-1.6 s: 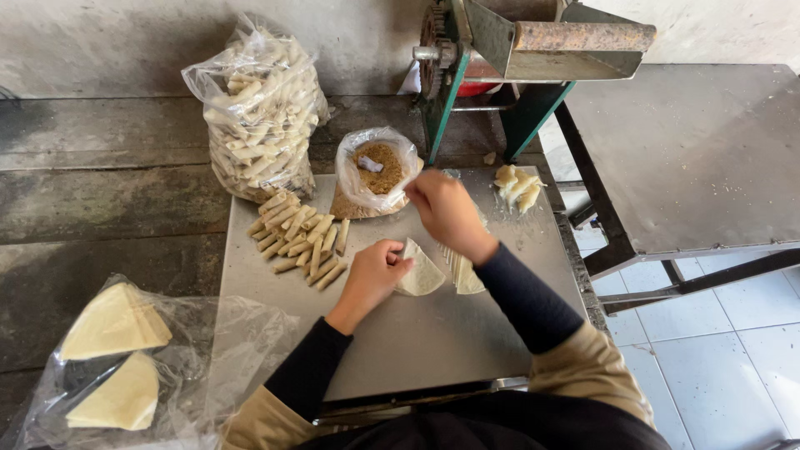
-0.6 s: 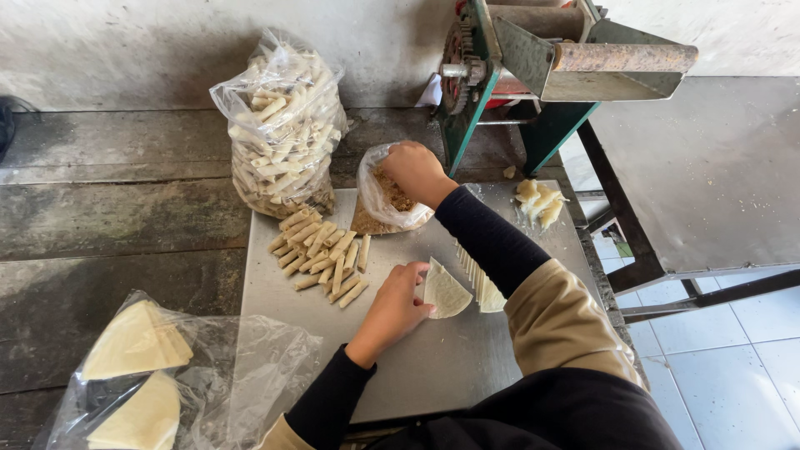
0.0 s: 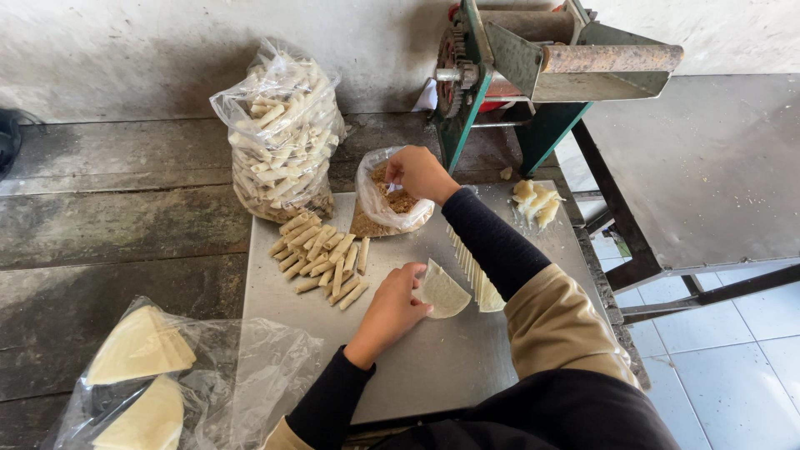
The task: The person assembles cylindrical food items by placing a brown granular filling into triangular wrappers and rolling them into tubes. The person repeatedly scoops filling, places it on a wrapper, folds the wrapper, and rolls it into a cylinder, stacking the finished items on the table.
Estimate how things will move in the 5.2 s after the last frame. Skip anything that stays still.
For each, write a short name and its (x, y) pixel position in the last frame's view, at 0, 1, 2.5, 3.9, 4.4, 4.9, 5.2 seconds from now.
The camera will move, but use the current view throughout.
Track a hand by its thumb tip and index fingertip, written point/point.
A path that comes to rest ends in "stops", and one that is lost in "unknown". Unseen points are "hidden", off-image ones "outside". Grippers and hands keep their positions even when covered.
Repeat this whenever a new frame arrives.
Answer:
small white scoop: (391, 188) (427, 301) (392, 181) (432, 298) (428, 195) (386, 175) (386, 175)
left hand: (427, 307)/(421, 269) (419, 304)/(413, 270) (425, 307)/(417, 269) (409, 289)/(411, 264) (425, 302)/(415, 263) (432, 299)/(419, 266) (431, 299)/(418, 265)
right hand: (404, 178)/(390, 178) (443, 308)/(435, 295) (398, 170)/(389, 175) (450, 310)/(439, 294) (441, 194)/(438, 187) (454, 290)/(459, 281) (455, 300)/(461, 298)

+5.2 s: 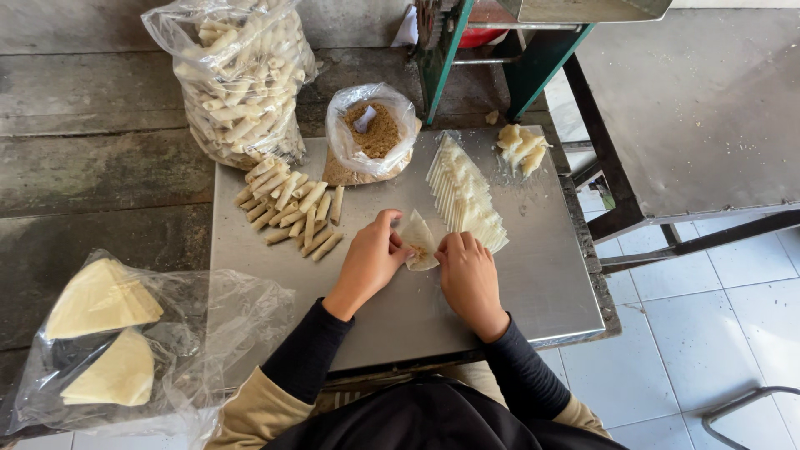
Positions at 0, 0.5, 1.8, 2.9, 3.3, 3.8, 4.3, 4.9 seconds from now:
triangular pastry wrapper: (419, 243) (413, 239) (413, 238) (410, 231) (410, 227) (408, 231) (404, 222) (395, 206)
left hand: (413, 252)/(399, 217) (402, 259)/(408, 235) (404, 248)/(399, 244) (401, 228)/(397, 227) (399, 224)/(394, 226) (403, 229)/(401, 229) (395, 215)/(387, 211) (392, 204)/(383, 204)
right hand: (436, 252)/(443, 250) (420, 265)/(414, 251) (415, 247)/(420, 243) (413, 224)/(418, 219) (414, 223)/(417, 219) (413, 225)/(415, 220) (405, 210)/(414, 197) (470, 207)/(473, 202)

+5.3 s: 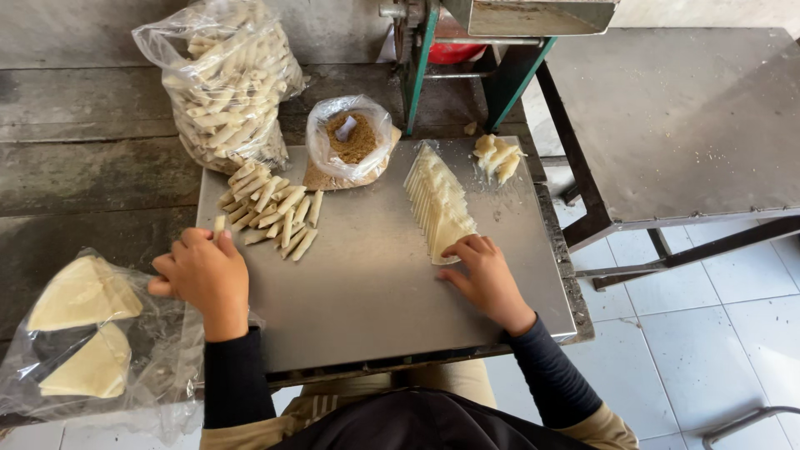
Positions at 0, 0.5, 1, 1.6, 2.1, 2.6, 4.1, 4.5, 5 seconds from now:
triangular pastry wrapper: (220, 228) (233, 242) stops
triangular pastry wrapper: (452, 240) (455, 233) (450, 232) (451, 226) (483, 170) (408, 237) stops
left hand: (226, 234)/(212, 243) (419, 252)/(433, 237) (428, 252)/(429, 245) (430, 252)/(431, 245) (434, 250)/(439, 237) (392, 222)/(390, 234) (401, 247)/(394, 230) stops
right hand: (442, 273)/(446, 257) (473, 213)/(471, 209) (441, 268)/(442, 257) (444, 254)/(445, 249) (499, 159)/(497, 154) (395, 167)/(394, 164) (361, 133)/(354, 130) (359, 127)/(354, 127) (351, 132)/(352, 129)

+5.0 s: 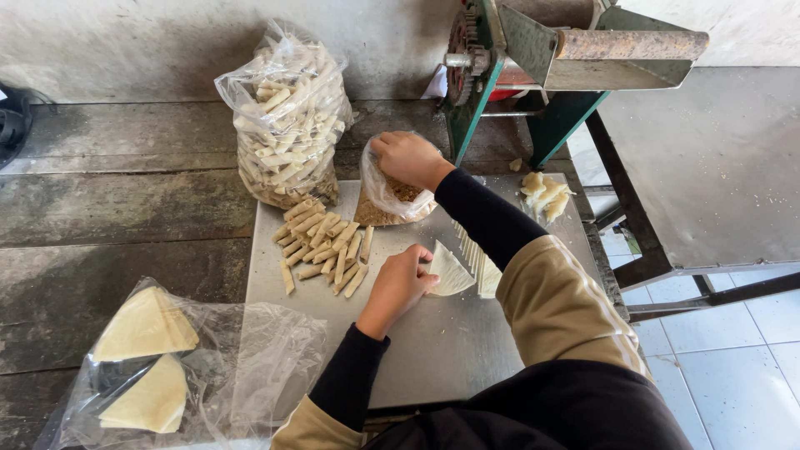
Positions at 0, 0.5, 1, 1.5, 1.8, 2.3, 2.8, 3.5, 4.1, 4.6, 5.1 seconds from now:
small white scoop: hidden (397, 174) (393, 175) (389, 168) (405, 158) (440, 266) (442, 278) (438, 199) (385, 170) stops
right hand: (387, 161)/(389, 158) (399, 171)/(398, 171) (395, 169)/(388, 171) (392, 168)/(390, 160) (414, 158)/(413, 152) (454, 261)/(449, 260) (457, 287)/(451, 274) (453, 203)/(452, 194) (468, 283)/(475, 274) (464, 282)/(471, 277) (461, 283)/(467, 277)

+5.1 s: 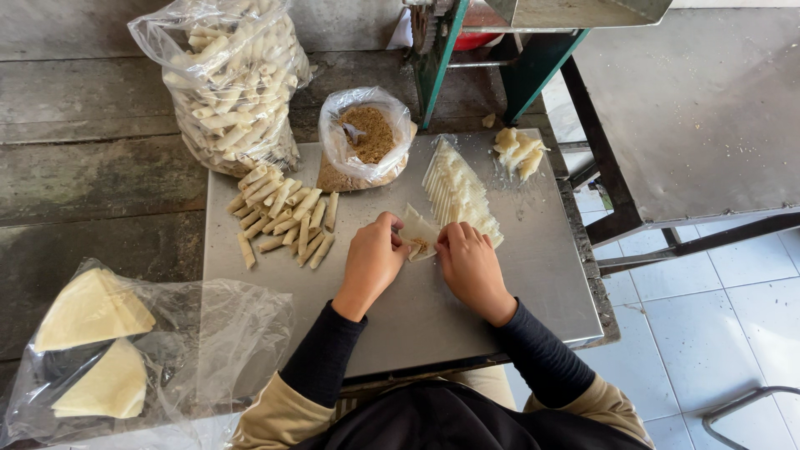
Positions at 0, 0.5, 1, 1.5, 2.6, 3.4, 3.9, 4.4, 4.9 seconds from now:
triangular pastry wrapper: (419, 234) (413, 232) (416, 232) (412, 229) (411, 224) (405, 214) (404, 208) (401, 196) (302, 189)
left hand: (408, 245)/(399, 227) (406, 243)/(398, 226) (410, 252)/(407, 246) (404, 229)/(397, 227) (407, 229)/(402, 229) (398, 213)/(395, 214) (398, 207)/(395, 207) (402, 203)/(399, 194) (308, 198)/(293, 206)
right hand: (438, 248)/(444, 241) (426, 256)/(418, 243) (421, 260)/(418, 246) (410, 228)/(420, 223) (413, 230)/(417, 224) (412, 210)/(416, 205) (413, 203)/(411, 200) (420, 200)/(405, 183) (465, 186)/(457, 168)

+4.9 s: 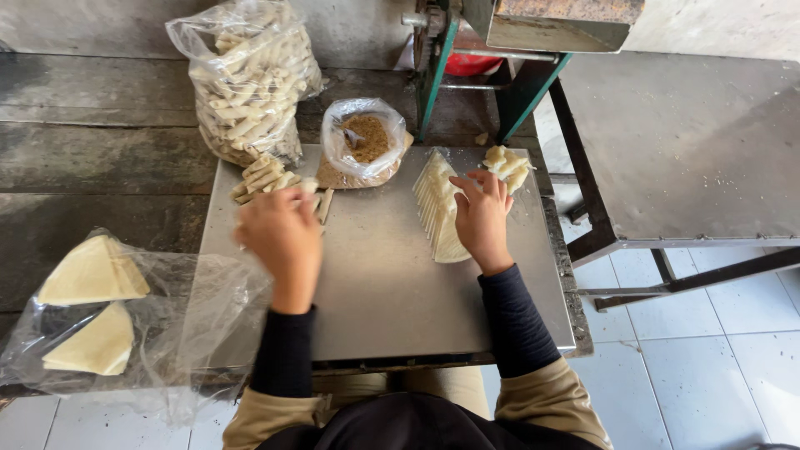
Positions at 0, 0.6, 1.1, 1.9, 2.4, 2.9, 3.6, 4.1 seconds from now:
small white scoop: (351, 138) (351, 138) (351, 138) (351, 138) (361, 135) (371, 132) (373, 135) (369, 125)
triangular pastry wrapper: (451, 240) (453, 237) (472, 203) (402, 238) (402, 240) (392, 232) stops
left hand: (308, 196)/(294, 202) (407, 246)/(403, 232) (438, 256)/(439, 241) (397, 235)/(387, 224) (399, 238)/(391, 223) (393, 204)/(382, 196) (374, 139)/(370, 135) (368, 130)/(367, 127)
right hand: (458, 200)/(452, 182) (451, 261)/(446, 256) (485, 185)/(480, 180) (389, 142)/(380, 134) (366, 141)/(358, 139) (380, 127)/(375, 120) (377, 125)/(369, 114) (379, 141)/(377, 122)

